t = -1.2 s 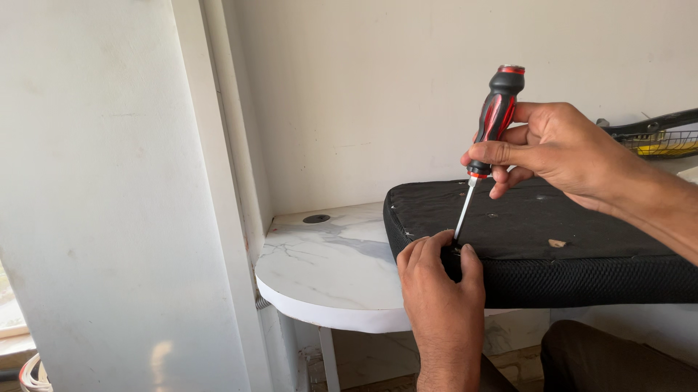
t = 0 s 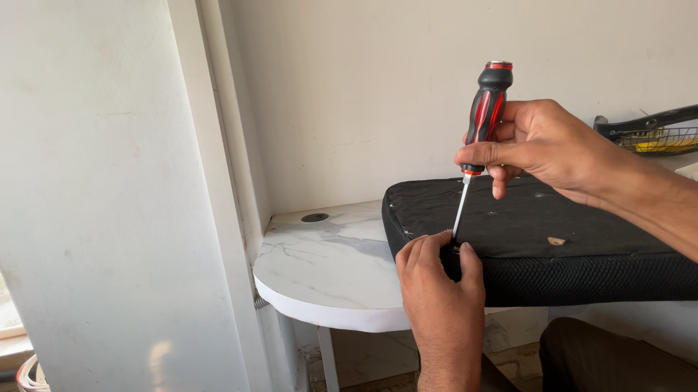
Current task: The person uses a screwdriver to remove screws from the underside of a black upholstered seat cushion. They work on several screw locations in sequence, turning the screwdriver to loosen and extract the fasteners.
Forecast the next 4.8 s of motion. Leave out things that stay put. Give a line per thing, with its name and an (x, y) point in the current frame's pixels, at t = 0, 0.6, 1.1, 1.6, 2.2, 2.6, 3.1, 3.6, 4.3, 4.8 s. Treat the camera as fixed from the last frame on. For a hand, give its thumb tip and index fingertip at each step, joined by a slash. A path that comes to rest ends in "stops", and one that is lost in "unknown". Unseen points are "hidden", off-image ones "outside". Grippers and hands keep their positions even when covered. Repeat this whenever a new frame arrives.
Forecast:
red and black screwdriver: (480, 139) (489, 140) (479, 138) (576, 119) (539, 139) (524, 140) (516, 138) (525, 138) stops
left hand: (465, 250)/(449, 243) (464, 250)/(450, 243) (462, 250)/(448, 245) (464, 237)/(459, 253) (507, 223)/(494, 226) (504, 223)/(495, 229) (506, 225)/(496, 227) (506, 226)/(502, 230) (509, 232)/(503, 232) (510, 232)/(503, 233)
right hand: (465, 155)/(467, 152) (478, 148)/(465, 138) (470, 152)/(464, 149) (555, 125)/(554, 131) (528, 136)/(536, 138) (512, 143)/(518, 140) (513, 149)/(508, 148) (515, 153)/(514, 147) stops

